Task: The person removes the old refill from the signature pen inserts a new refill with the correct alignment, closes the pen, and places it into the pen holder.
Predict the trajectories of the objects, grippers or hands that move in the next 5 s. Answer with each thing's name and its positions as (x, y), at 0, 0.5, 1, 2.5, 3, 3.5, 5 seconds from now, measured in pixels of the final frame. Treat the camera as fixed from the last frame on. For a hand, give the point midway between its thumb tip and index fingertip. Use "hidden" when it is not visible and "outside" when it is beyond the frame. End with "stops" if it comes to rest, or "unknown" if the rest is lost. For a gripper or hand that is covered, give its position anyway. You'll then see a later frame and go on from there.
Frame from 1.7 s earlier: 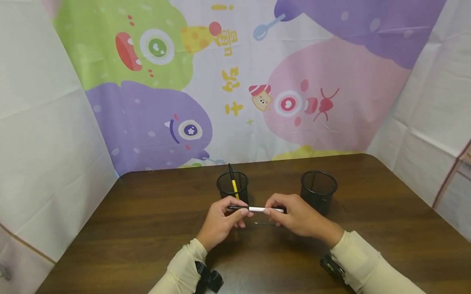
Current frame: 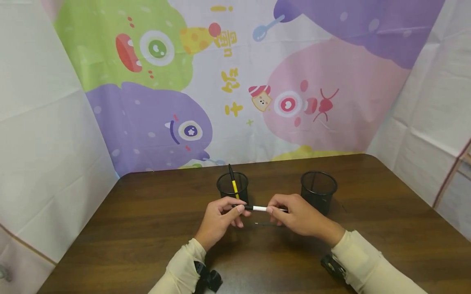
white and black pen: (260, 208) (260, 207) (260, 208) (259, 209) (257, 210) (257, 212) (254, 216)
right hand: (263, 209) (265, 208) (263, 208) (263, 211) (260, 215) stops

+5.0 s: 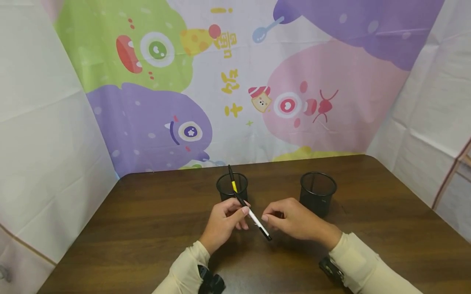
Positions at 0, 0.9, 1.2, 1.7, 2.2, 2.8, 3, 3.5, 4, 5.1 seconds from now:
white and black pen: (253, 216) (242, 211) (239, 206) (233, 195) (226, 178) (219, 175) (220, 176) (222, 180) (225, 184) (232, 193)
left hand: (246, 204) (238, 195) (234, 194) (229, 184) (223, 169) (214, 168) (216, 168) (217, 171) (223, 173) (228, 174)

